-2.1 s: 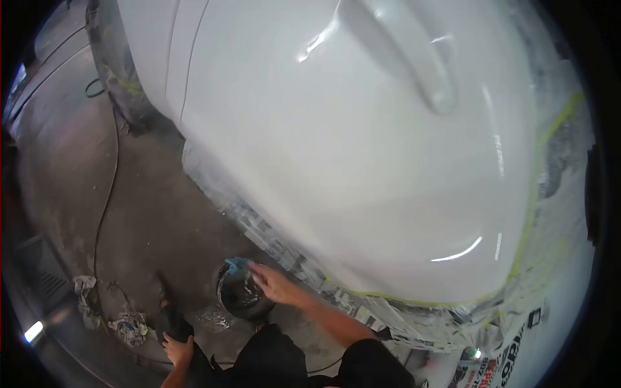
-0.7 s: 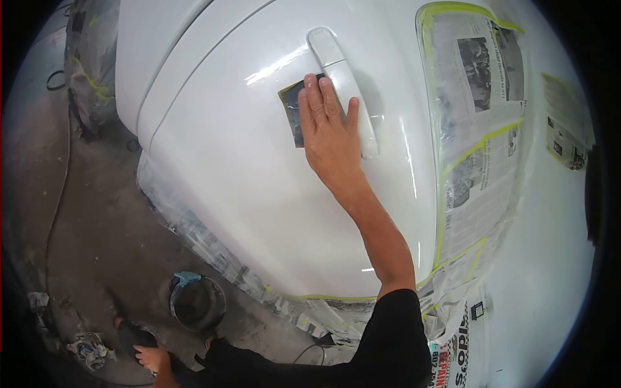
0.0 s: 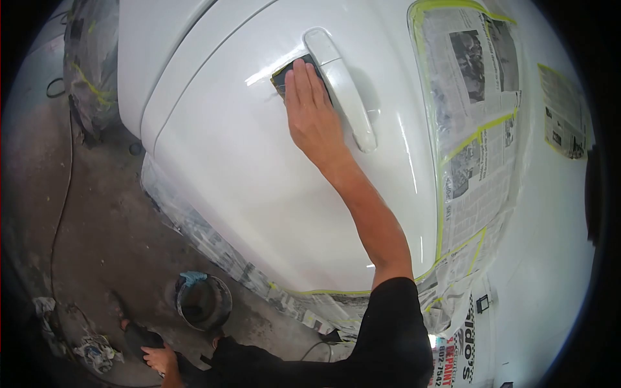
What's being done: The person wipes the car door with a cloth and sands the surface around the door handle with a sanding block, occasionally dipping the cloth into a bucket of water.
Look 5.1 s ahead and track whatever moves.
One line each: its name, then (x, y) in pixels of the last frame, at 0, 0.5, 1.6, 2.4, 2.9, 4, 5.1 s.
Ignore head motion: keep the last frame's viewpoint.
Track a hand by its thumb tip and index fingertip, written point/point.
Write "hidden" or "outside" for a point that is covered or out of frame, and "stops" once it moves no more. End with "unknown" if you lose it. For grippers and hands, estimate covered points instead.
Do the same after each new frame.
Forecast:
dark sanding block with yellow edge: (299, 85) (292, 78) (297, 111) (292, 94) (283, 74) (294, 100) (284, 74)
right hand: (293, 96)/(294, 71) (292, 96)/(292, 72) (302, 122)/(298, 96) (286, 107)/(293, 71) (271, 93)/(282, 56) (276, 118)/(292, 76) (265, 101)/(288, 57)

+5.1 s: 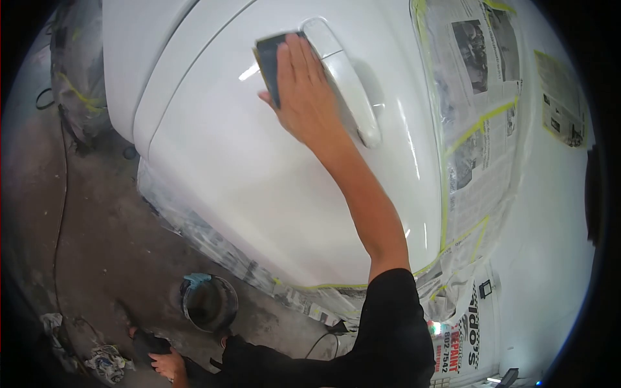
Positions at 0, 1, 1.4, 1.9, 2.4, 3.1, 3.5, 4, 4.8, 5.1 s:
dark sanding block with yellow edge: (281, 69) (272, 32) (275, 34) (293, 81) (285, 75) (278, 65) (287, 77) (299, 100) (284, 87) (276, 73)
right hand: (263, 99)/(286, 50) (237, 39)/(284, 11) (238, 48)/(282, 18) (278, 108)/(294, 63) (263, 97)/(284, 51) (263, 98)/(285, 52) (268, 100)/(291, 58) (287, 119)/(300, 82) (261, 111)/(289, 64) (250, 97)/(278, 47)

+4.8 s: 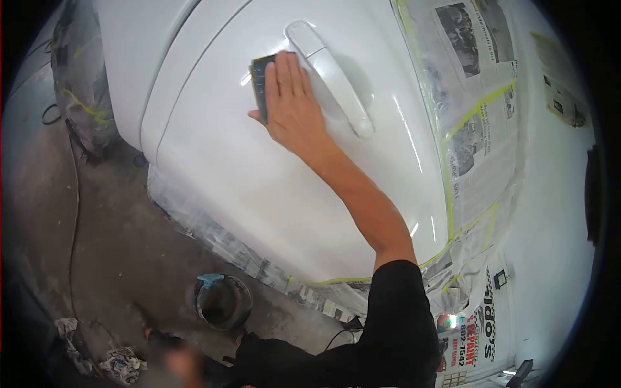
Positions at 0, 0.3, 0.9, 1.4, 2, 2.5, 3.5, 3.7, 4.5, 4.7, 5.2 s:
dark sanding block with yellow edge: (275, 87) (265, 76) (275, 82) (287, 128) (269, 74) (278, 95) (309, 158) (239, 85) (331, 150) (342, 164) (335, 156)
left hand: (184, 348)/(162, 354) (186, 349)/(163, 354) (183, 349)/(162, 355) (186, 349)/(165, 355) (184, 350)/(163, 355) (184, 350)/(163, 356) (184, 349)/(164, 355) (187, 350)/(166, 357) (196, 353)/(176, 361) stops
right hand: (256, 112)/(276, 66) (244, 99)/(264, 51) (247, 99)/(274, 54) (281, 144)/(292, 110) (253, 101)/(272, 56) (256, 110)/(275, 68) (288, 168)/(297, 130) (232, 114)/(238, 73) (326, 185)/(338, 145) (328, 187)/(341, 147) (323, 182)/(338, 142)

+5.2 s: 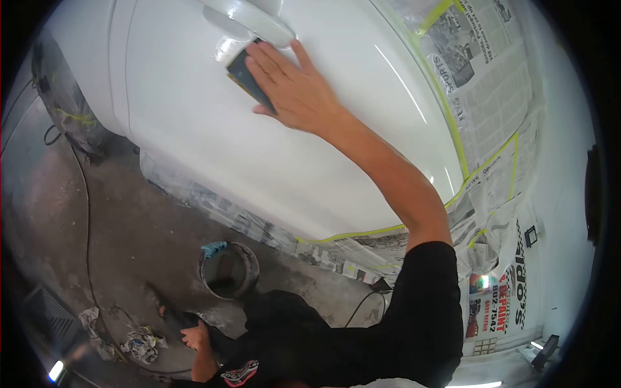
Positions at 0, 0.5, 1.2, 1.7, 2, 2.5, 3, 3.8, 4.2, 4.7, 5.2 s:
dark sanding block with yellow edge: (255, 76) (246, 71) (255, 75) (243, 67) (234, 69) (215, 63) (242, 76) (309, 86) (329, 101) (302, 130) (278, 212)
left hand: (199, 322)/(179, 332) (200, 322)/(182, 332) (198, 320)/(182, 331) (198, 320)/(180, 330) (199, 321)/(181, 331) (196, 322)/(179, 332) (197, 322)/(179, 332) (201, 324)/(181, 334) (203, 324)/(182, 332) (224, 261)/(218, 256) (265, 205)/(268, 210)
right hand: (252, 109)/(252, 59) (250, 108)/(249, 57) (259, 110)/(257, 61) (249, 102)/(248, 54) (236, 102)/(232, 56) (207, 93)/(213, 49) (243, 102)/(239, 59) (308, 105)/(311, 65) (323, 124)/(320, 87) (335, 125)/(309, 106) (277, 228)/(264, 190)

